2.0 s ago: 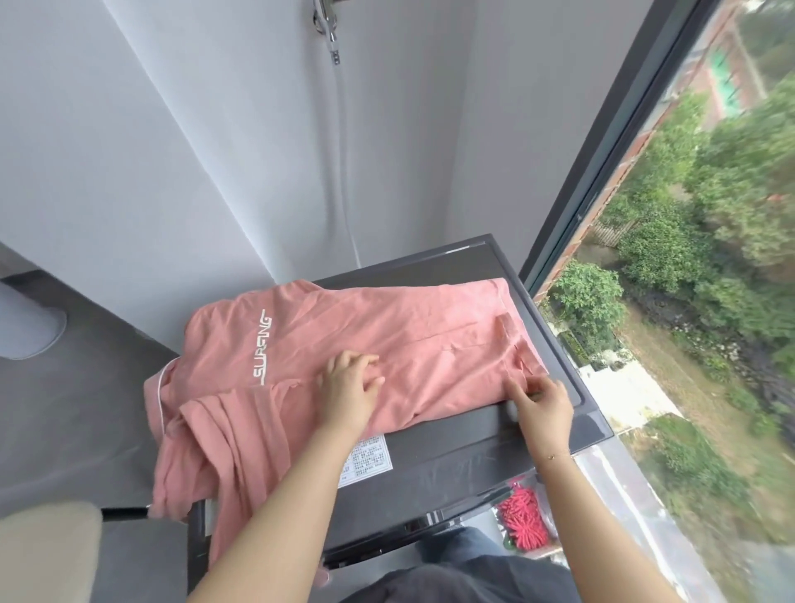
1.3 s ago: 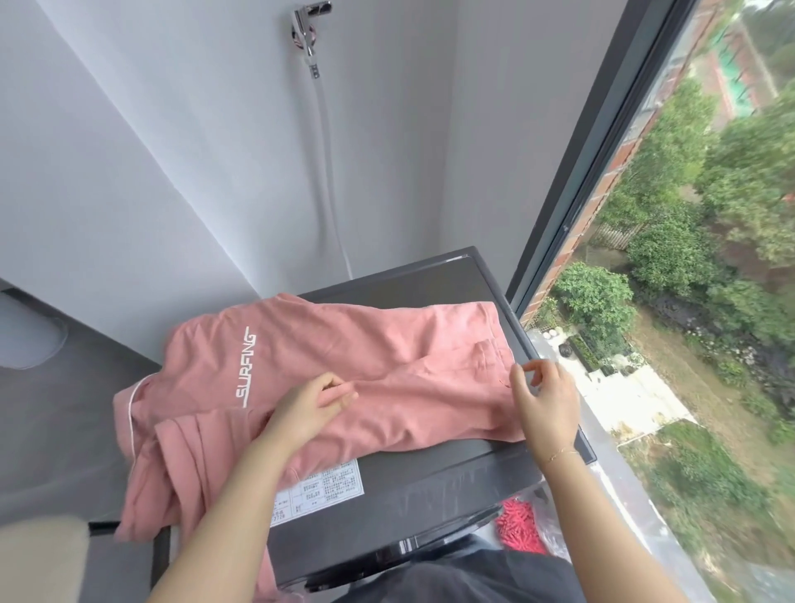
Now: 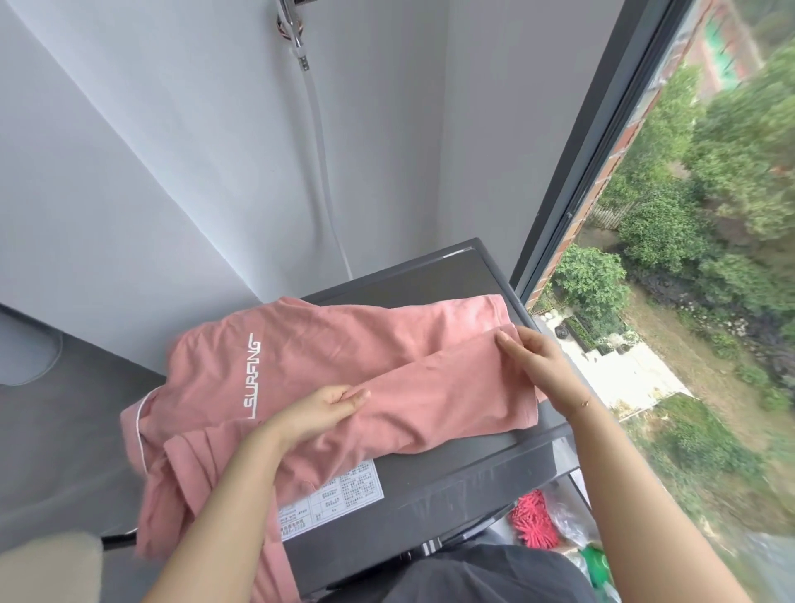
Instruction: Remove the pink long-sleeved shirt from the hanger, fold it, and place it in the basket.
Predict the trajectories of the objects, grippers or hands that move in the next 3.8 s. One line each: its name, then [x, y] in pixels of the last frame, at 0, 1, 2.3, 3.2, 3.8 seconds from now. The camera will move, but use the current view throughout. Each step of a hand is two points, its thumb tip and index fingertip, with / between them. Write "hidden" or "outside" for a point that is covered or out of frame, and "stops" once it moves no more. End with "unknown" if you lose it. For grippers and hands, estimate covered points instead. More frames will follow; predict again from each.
pink long-sleeved shirt: [325, 373] [341, 365] [326, 366] [321, 402] [310, 383]
left hand: [373, 391]/[363, 412] [368, 398]/[323, 407] [368, 406]/[375, 375] [203, 476]/[198, 478] [190, 453]/[197, 437]
right hand: [492, 333]/[505, 360] [538, 354]/[546, 354] [525, 367]/[533, 337] [281, 512]/[276, 527] [323, 339]/[328, 327]

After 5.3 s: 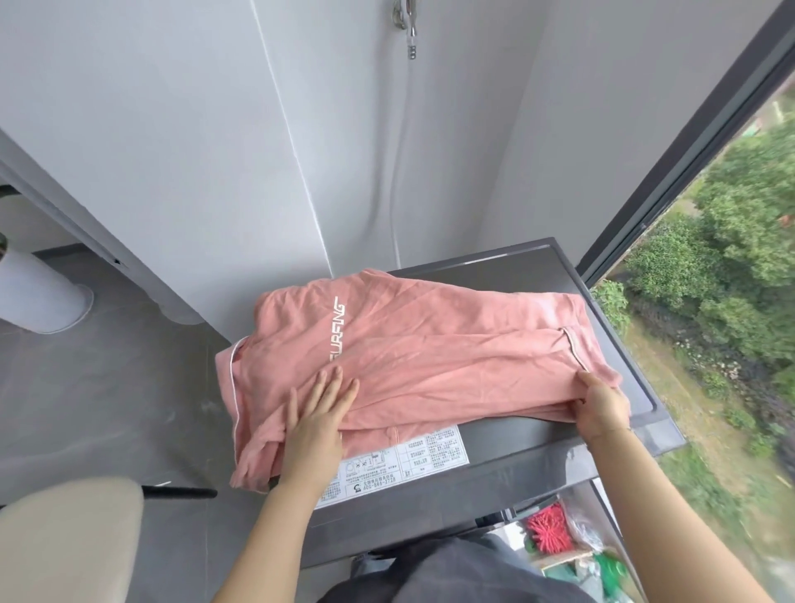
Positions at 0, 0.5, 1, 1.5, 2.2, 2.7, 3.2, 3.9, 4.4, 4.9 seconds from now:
pink long-sleeved shirt: [404, 361] [400, 363] [406, 359] [417, 357] [434, 351] [431, 359] [427, 345] [414, 358] [424, 341] [429, 344]
left hand: [327, 434]/[352, 373] [271, 466]/[255, 436] [249, 419]/[261, 417] [247, 418]/[251, 427] [386, 344]/[398, 324] [421, 294]/[430, 275] [407, 293]/[421, 283] [431, 307]/[431, 305] [421, 244]/[420, 232] [440, 309]/[410, 275]
right hand: [582, 369]/[588, 372] [524, 408]/[513, 414] [557, 386]/[540, 401] [613, 365]/[619, 374] [562, 319]/[548, 308] [504, 280]/[513, 290] [509, 279]/[504, 274] [528, 301]/[518, 301] [545, 218]/[559, 226] [566, 235]/[559, 229]

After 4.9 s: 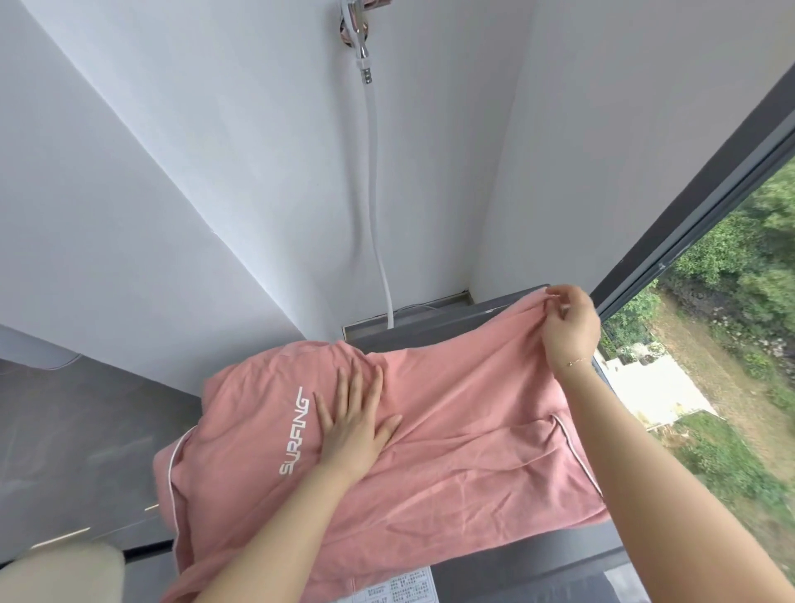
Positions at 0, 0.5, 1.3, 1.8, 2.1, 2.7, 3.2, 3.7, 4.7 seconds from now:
pink long-sleeved shirt: [391, 454] [390, 460] [395, 447] [394, 447] [394, 435] [379, 442] [377, 455] [380, 512] [380, 489]
left hand: [401, 416]/[370, 365] [415, 371]/[407, 354] [386, 316]/[381, 326] [383, 366]/[372, 355] [384, 340]/[366, 325] [332, 364]/[332, 324] [288, 475]/[287, 450] [283, 506]/[289, 491] [237, 351]/[241, 349]
right hand: [558, 304]/[550, 294] [496, 389]/[515, 353] [496, 403]/[523, 367] [512, 315]/[499, 315] [554, 310]/[546, 306] [549, 360]/[535, 334] [421, 436]/[437, 439] [436, 456]/[445, 460] [523, 394]/[512, 377]

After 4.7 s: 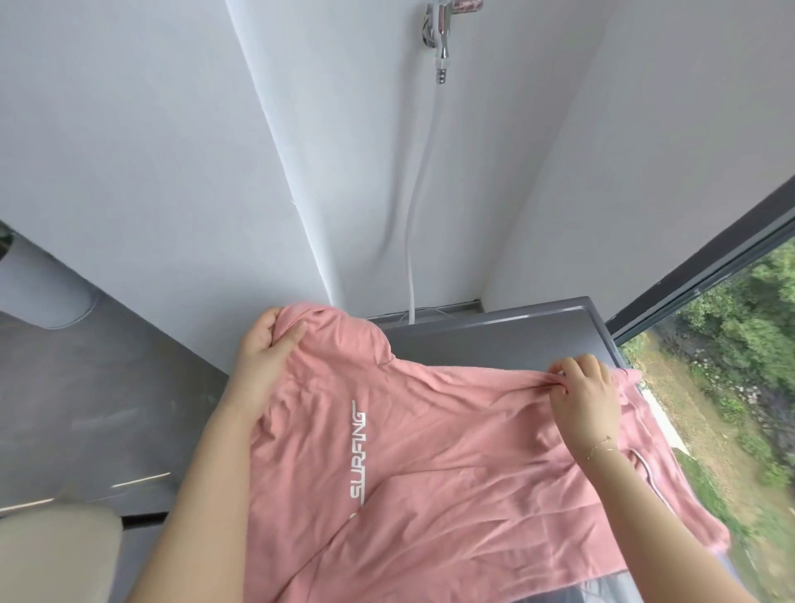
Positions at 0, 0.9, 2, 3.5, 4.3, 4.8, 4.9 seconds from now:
pink long-sleeved shirt: [429, 472] [435, 526] [404, 559] [433, 523] [431, 511] [442, 501] [440, 505]
left hand: [305, 323]/[307, 321] [330, 575]/[320, 529] [310, 535]/[327, 526] [427, 524]/[439, 480] [448, 440]/[445, 436] [436, 433]/[438, 443] [440, 431]/[439, 440]
right hand: [565, 397]/[555, 380] [628, 492]/[602, 471] [446, 284]/[422, 279] [594, 470]/[588, 441] [627, 403]/[637, 431] [662, 369]/[657, 385] [652, 378]/[650, 392]

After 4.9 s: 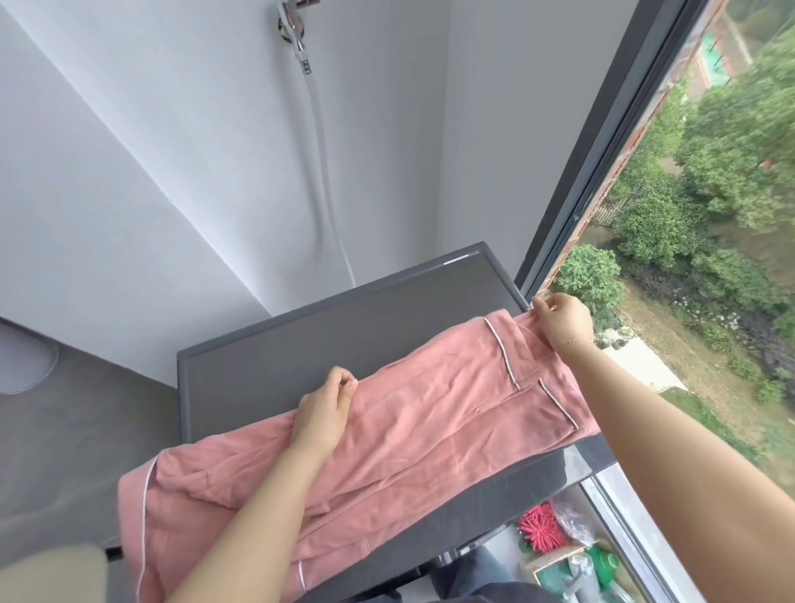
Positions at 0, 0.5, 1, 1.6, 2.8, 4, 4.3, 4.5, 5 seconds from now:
pink long-sleeved shirt: [363, 445] [362, 447] [361, 446] [347, 450] [336, 457] [344, 454] [340, 450] [331, 456] [345, 450]
left hand: [350, 379]/[351, 388] [397, 378]/[388, 384] [477, 415]/[465, 382] [430, 430]/[424, 393] [258, 404]/[265, 380] [335, 396]/[342, 376] [290, 362]/[303, 362] [279, 383]/[298, 386] [355, 413]/[353, 385]
right hand: [535, 296]/[540, 311] [499, 316]/[530, 337] [536, 357]/[557, 372] [503, 346]/[505, 351] [368, 409]/[343, 409] [351, 429]/[363, 435] [367, 451]/[367, 451] [348, 484]/[347, 472] [417, 437]/[435, 393]

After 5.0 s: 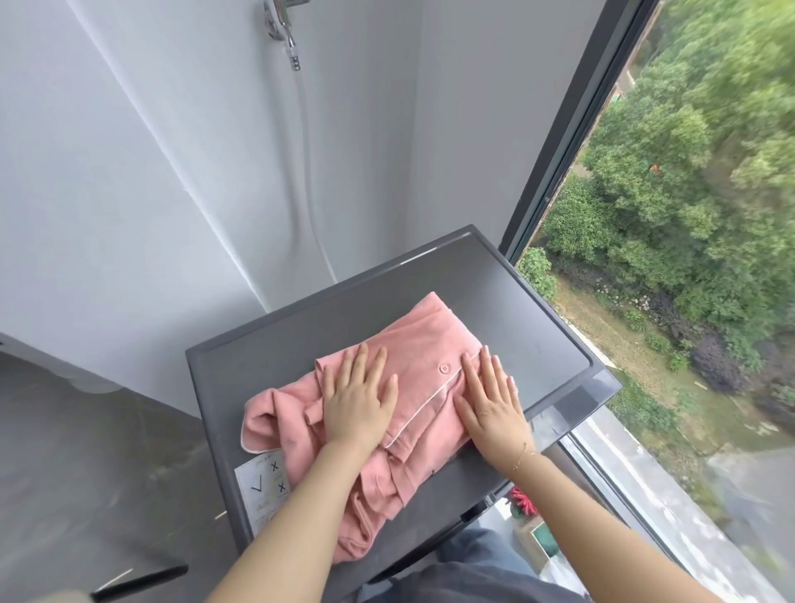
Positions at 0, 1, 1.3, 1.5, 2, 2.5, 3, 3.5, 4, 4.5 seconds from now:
pink long-sleeved shirt: [385, 416] [411, 425] [410, 423] [414, 416] [413, 386] [409, 381] [409, 386] [408, 388] [418, 388] [412, 385]
left hand: [391, 380]/[379, 359] [322, 466]/[366, 420] [354, 457]/[370, 440] [358, 440]/[359, 453] [364, 374]/[370, 392] [354, 359]/[357, 383] [353, 359]/[356, 346] [338, 375]/[348, 371] [346, 350]/[363, 353] [333, 360]/[307, 363]
right hand: [453, 392]/[463, 352] [486, 490]/[461, 443] [475, 491]/[451, 460] [476, 460]/[464, 450] [467, 339]/[459, 366] [465, 344]/[456, 361] [468, 338]/[461, 349] [454, 342]/[469, 356] [461, 331]/[449, 318] [454, 335]/[451, 314]

